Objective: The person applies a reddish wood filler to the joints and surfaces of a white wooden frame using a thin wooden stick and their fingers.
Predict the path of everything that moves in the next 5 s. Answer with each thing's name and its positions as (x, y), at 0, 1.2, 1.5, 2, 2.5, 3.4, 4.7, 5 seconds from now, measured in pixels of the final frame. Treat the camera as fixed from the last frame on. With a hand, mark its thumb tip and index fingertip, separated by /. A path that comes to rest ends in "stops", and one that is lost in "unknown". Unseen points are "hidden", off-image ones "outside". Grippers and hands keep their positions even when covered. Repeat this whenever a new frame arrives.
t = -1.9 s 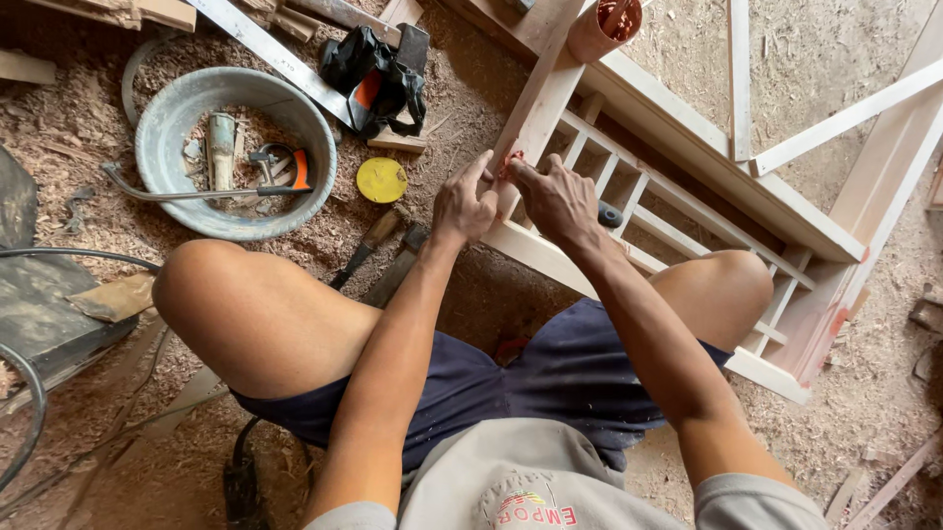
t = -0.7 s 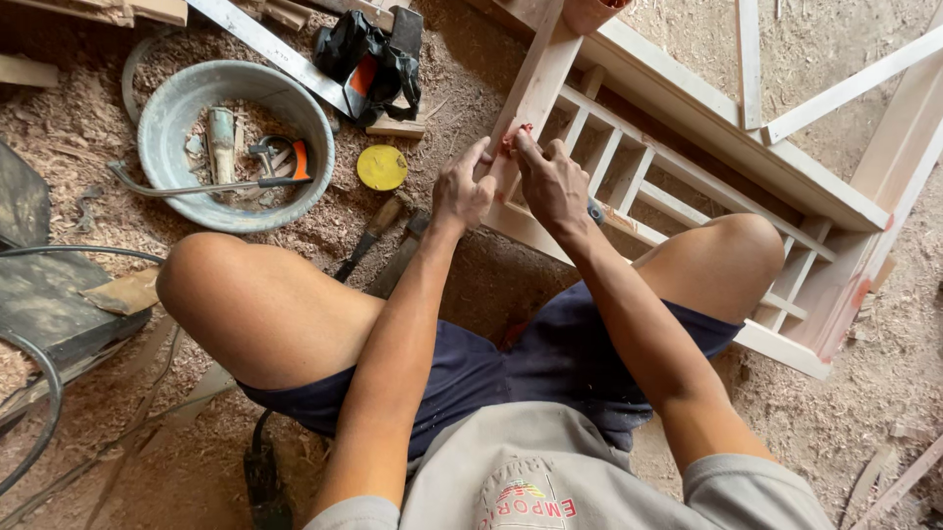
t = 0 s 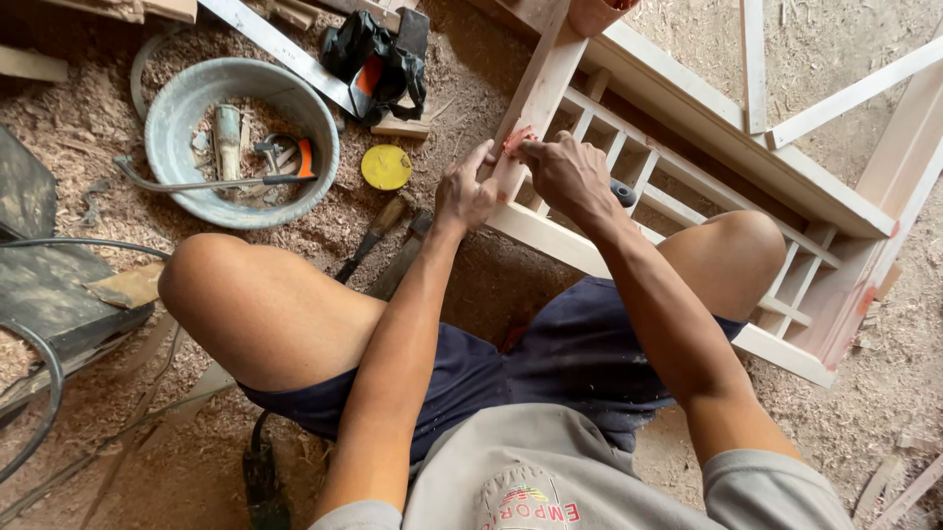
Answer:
black-handled putty knife: (572, 166) (577, 160) (578, 167) (592, 188) (590, 188) (588, 141) (558, 164) (588, 131)
left hand: (487, 180)/(485, 139) (502, 175)/(492, 126) (502, 163)/(493, 129) (489, 183)/(498, 131) (496, 183)/(495, 134) (503, 188)/(494, 138) (493, 175)/(490, 173) (484, 183)/(484, 187)
right hand: (524, 148)/(519, 150) (527, 142)/(519, 151) (523, 152)/(519, 156) (548, 161)/(548, 148) (558, 158)/(557, 144) (538, 121)/(531, 127) (551, 132)/(544, 118) (568, 126)/(538, 111)

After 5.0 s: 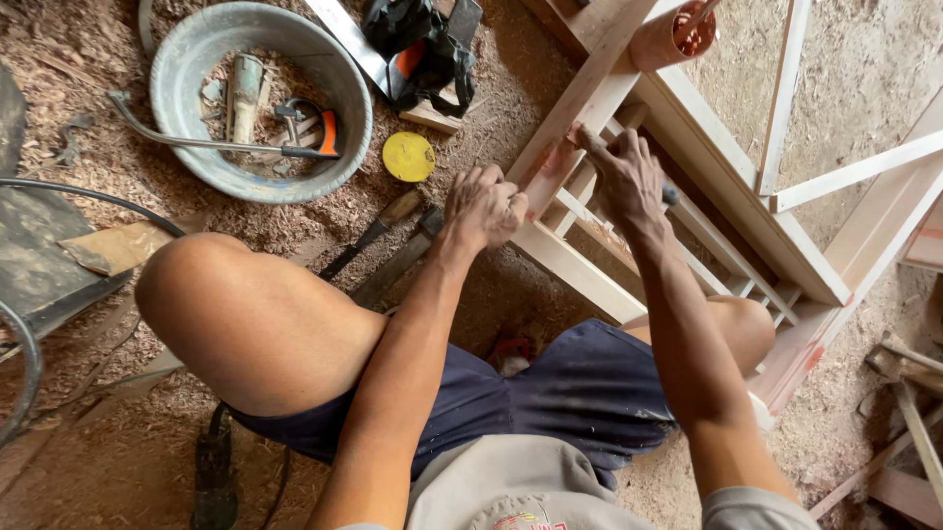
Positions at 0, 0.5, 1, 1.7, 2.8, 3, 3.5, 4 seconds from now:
black-handled putty knife: (625, 166) (631, 159) (628, 161) (636, 252) (525, 252) (503, 254) (582, 266) (735, 224)
left hand: (512, 197)/(506, 198) (496, 194)/(493, 186) (498, 215)/(487, 196) (506, 185)/(495, 187) (499, 188)/(494, 185) (497, 188)/(492, 188) (499, 187)/(496, 180) (620, 137)/(627, 112)
right hand: (606, 157)/(579, 136) (601, 132)/(586, 140) (595, 147)/(563, 149) (617, 224)/(608, 210) (514, 234)/(527, 241) (494, 229)/(506, 237) (572, 234)/(551, 222) (749, 203)/(731, 189)

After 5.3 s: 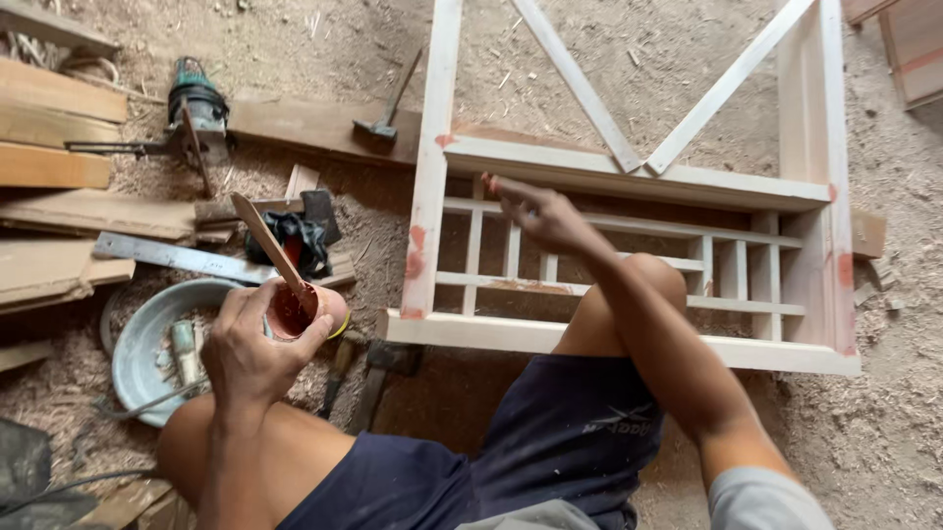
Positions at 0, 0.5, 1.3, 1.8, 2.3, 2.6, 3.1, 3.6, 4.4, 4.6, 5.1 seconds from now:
black-handled putty knife: (528, 208) (500, 133) (517, 288) (527, 292) (577, 475) outside outside outside outside outside outside
pink filler cup with wooden stick: (304, 311) (307, 351) (323, 321) (415, 309) (490, 501) outside outside outside outside outside outside
left hand: (328, 318)/(292, 286) (328, 351)/(292, 325) (342, 335)/(306, 298) (434, 326)/(410, 283) (529, 527)/(476, 471) outside outside outside outside outside outside
right hand: (496, 201)/(480, 175) (462, 133)/(463, 143) (477, 285)/(473, 280) (496, 285)/(495, 259) (591, 421)/(563, 434) (721, 524)/(691, 529) outside outside outside outside outside

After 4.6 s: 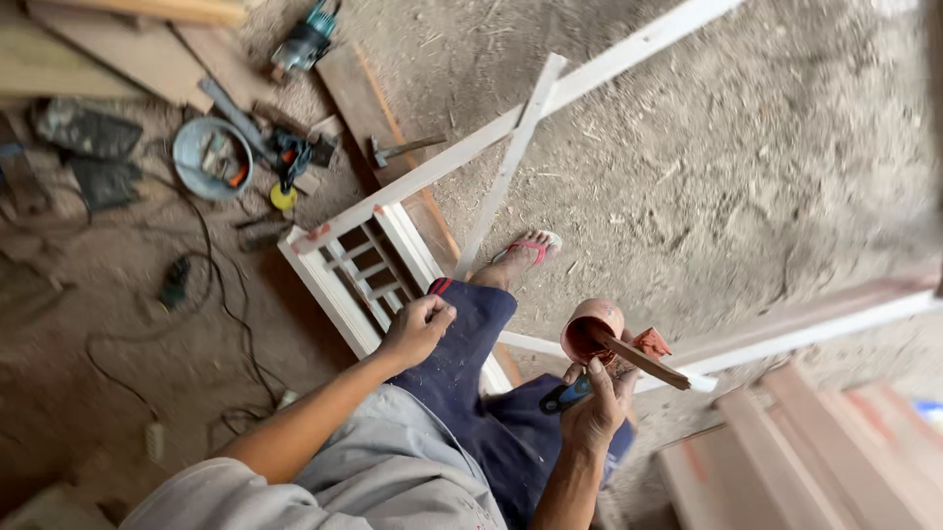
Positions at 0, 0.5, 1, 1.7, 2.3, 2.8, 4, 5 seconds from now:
black-handled putty knife: (601, 374) (644, 248) (628, 152) (657, 86) (656, 73) (659, 67) (669, 55) (664, 64)
pink filler cup with wooden stick: (594, 331) (610, 219) (603, 150) (587, 150) stops
left hand: (454, 311)/(449, 322) (478, 265)/(487, 275) (449, 156)/(447, 166) (422, 138)/(419, 147) (434, 132)/(421, 140) (417, 139)/(416, 146) (423, 134)/(419, 141) (425, 136)/(419, 144)
right hand: (595, 363)/(627, 331) (624, 235)/(632, 211) (609, 151)/(614, 138) (664, 68)/(657, 68) (650, 76)/(654, 50) (635, 62)/(632, 50) (646, 55)/(641, 51) (657, 52)/(645, 39)

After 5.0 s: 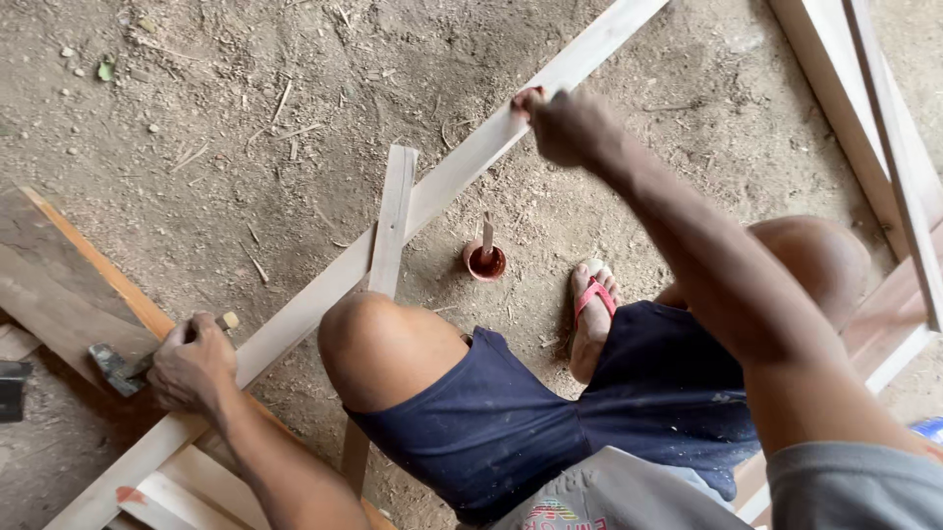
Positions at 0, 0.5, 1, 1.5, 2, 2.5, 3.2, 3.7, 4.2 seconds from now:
black-handled putty knife: (560, 118) (551, 126) (572, 107) (571, 89) (660, 47) (547, 129) (626, 33) (577, 104) (588, 107)
right hand: (545, 102)/(520, 90) (517, 125)/(506, 119) (548, 104)/(545, 101) (533, 112)/(513, 113) (580, 76)/(566, 72) (542, 114)/(536, 91) (563, 71)/(554, 73) (561, 93)/(548, 91) (572, 71)/(567, 96)

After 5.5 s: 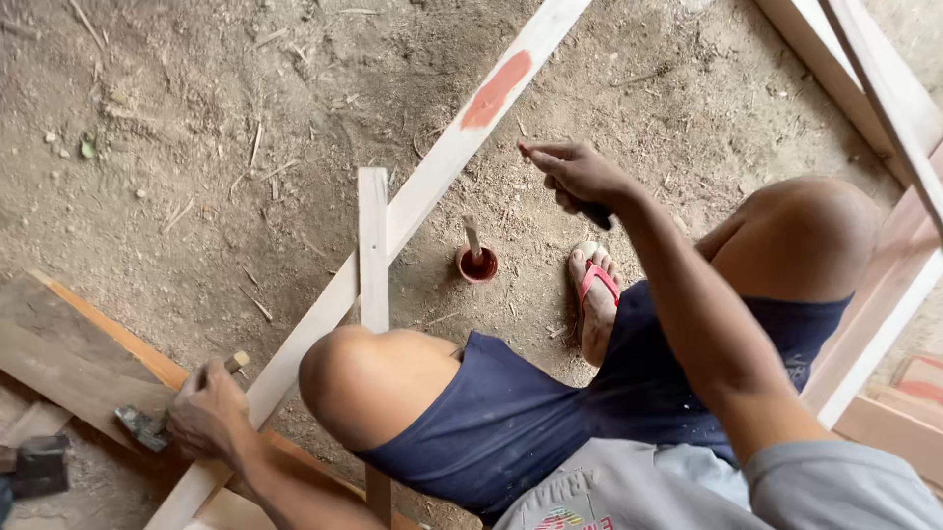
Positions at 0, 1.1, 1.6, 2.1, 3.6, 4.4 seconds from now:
black-handled putty knife: (569, 185) (509, 180) (511, 182) (497, 186) (520, 162) (514, 177)
left hand: (208, 363)/(204, 375) (216, 359)/(205, 380) (220, 356)/(215, 375) (224, 364)/(208, 382) (230, 354)/(220, 371) (222, 362)/(222, 377)
right hand: (534, 157)/(520, 154) (507, 146)/(498, 127) (509, 144)/(501, 126) (498, 152)/(492, 135) (525, 128)/(504, 121) (506, 154)/(493, 137)

